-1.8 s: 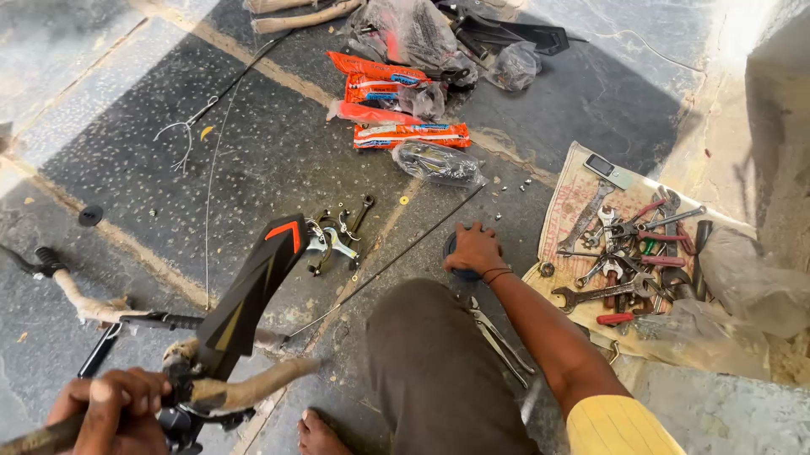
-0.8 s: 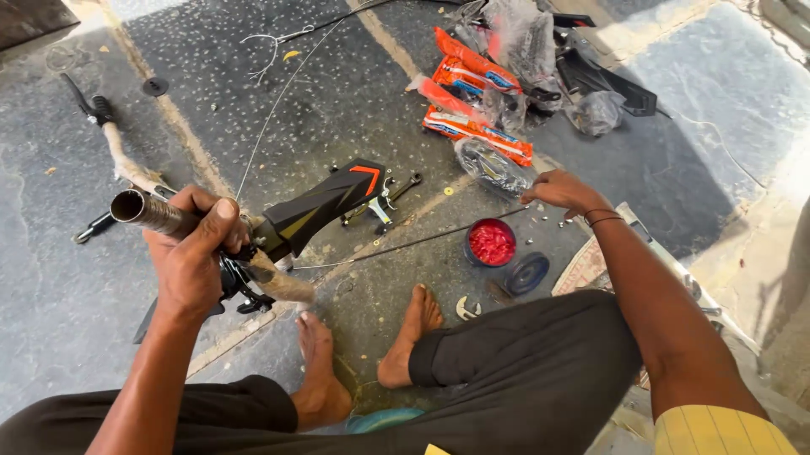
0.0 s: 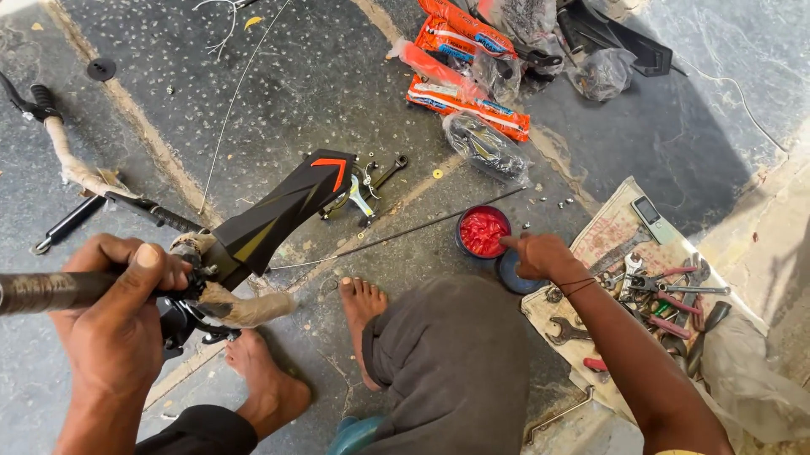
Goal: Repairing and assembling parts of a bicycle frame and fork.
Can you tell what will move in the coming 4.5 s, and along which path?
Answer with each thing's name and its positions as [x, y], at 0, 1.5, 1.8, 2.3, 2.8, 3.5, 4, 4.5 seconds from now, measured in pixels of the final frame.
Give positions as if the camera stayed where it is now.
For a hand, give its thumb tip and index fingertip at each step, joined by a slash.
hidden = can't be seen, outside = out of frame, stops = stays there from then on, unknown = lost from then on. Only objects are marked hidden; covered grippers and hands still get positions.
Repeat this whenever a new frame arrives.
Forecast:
bicycle fork with black mudguard: [192, 276] [289, 301] [289, 309] [255, 344] [273, 309] [290, 338] [256, 386] [258, 385]
left hand: [145, 254]/[147, 277] [312, 222]/[309, 231] [310, 225]/[310, 240] [262, 247]/[265, 284] [287, 283]/[282, 287] [328, 342]/[320, 351] outside/[303, 436] [325, 451]/[310, 433]
right hand: [526, 267]/[501, 237] [322, 227]/[211, 217] [331, 211]/[221, 213] [349, 445]/[310, 254] outside/[201, 290] outside/[227, 365] unknown

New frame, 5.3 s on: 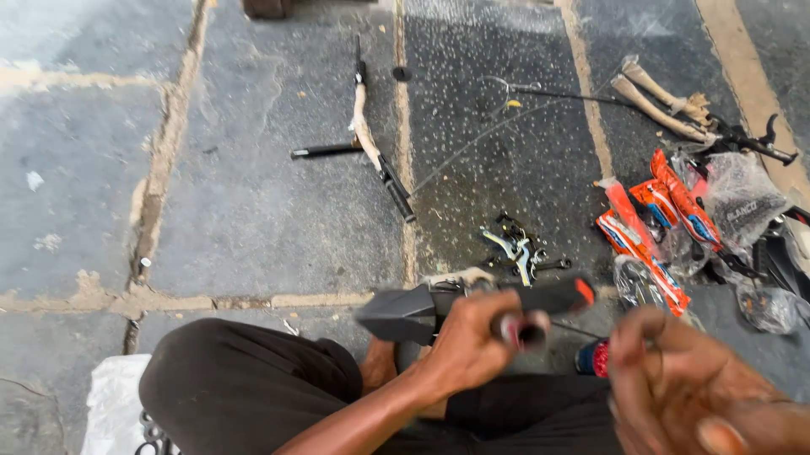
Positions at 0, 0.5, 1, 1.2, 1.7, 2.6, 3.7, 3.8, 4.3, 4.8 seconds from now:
bicycle fork with black mudguard: [466, 306] [490, 245] [481, 257] [485, 262] [505, 273] [471, 325] [493, 321] [496, 320] [486, 326] [486, 322]
left hand: [551, 345]/[518, 343] [535, 267]/[520, 269] [448, 342]/[464, 316] [464, 305]/[486, 274] [509, 271]/[502, 263] [546, 284]/[537, 287] [545, 292]/[526, 307] [542, 295]/[531, 307] [542, 295]/[547, 300] [549, 289]/[527, 301]
right hand: [671, 438]/[584, 372] [506, 340]/[557, 239] [512, 338]/[604, 249] [541, 354]/[552, 249] [617, 382]/[565, 266] [564, 311]/[521, 279] [521, 350]/[583, 264] [528, 351]/[563, 258] [583, 367]/[564, 259] [616, 309]/[576, 274]

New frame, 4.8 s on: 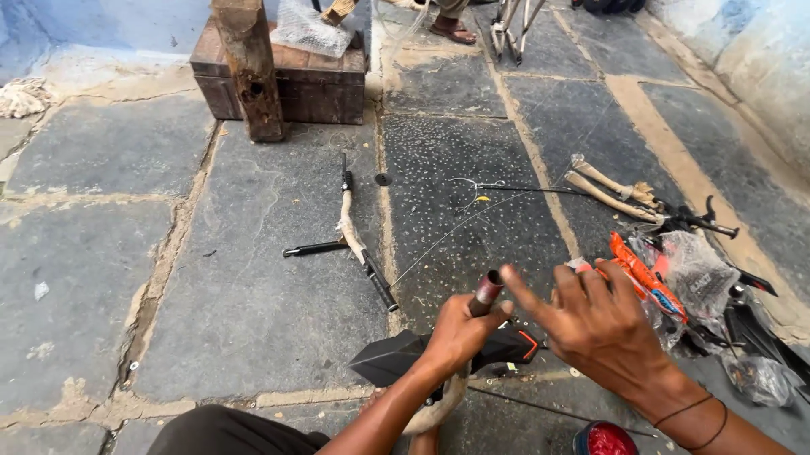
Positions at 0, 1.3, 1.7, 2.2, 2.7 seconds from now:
right hand: [542, 301]/[500, 271] [549, 344]/[526, 279] [525, 348]/[511, 276] [530, 357]/[511, 282] [545, 361]/[521, 291]

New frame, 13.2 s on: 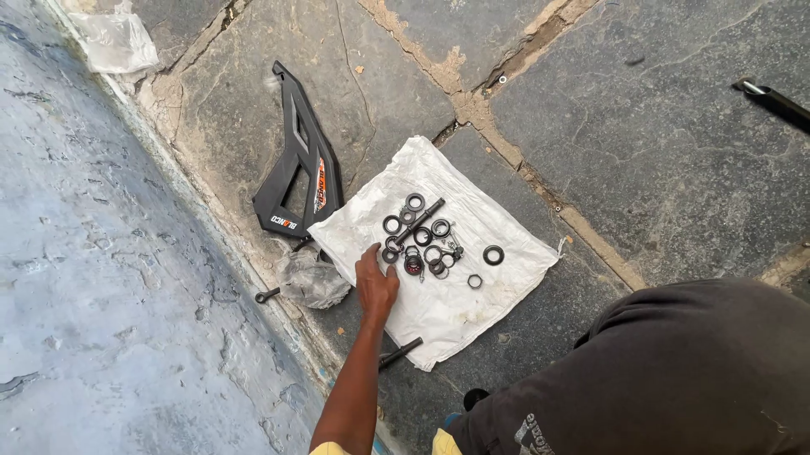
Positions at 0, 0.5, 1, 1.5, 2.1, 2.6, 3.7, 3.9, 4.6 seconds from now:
black threaded headset ring: [415, 202] [403, 202] [452, 216] outside outside outside outside outside outside
left hand: [389, 266]/[374, 246] [402, 218]/[401, 205] [438, 217]/[449, 215] outside outside outside outside outside outside

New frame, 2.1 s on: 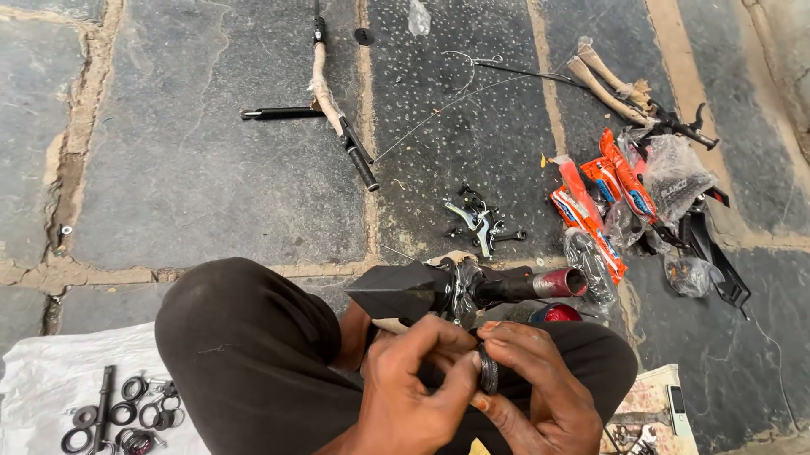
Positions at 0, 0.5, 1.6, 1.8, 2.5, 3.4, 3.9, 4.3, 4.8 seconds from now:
black threaded headset ring: [487, 370] [623, 298] [598, 278] [594, 277] [601, 280] stops
left hand: [474, 357]/[468, 343] [518, 357]/[512, 288] [538, 304]/[530, 255] [538, 304]/[530, 255] [539, 305]/[529, 256] stops
right hand: [474, 398]/[494, 345] [628, 331]/[628, 257] [610, 327]/[594, 249] [607, 326]/[591, 253] [617, 321]/[589, 262] [617, 324]/[584, 270] [609, 322]/[595, 259] [630, 327]/[588, 262] [613, 328]/[590, 260]

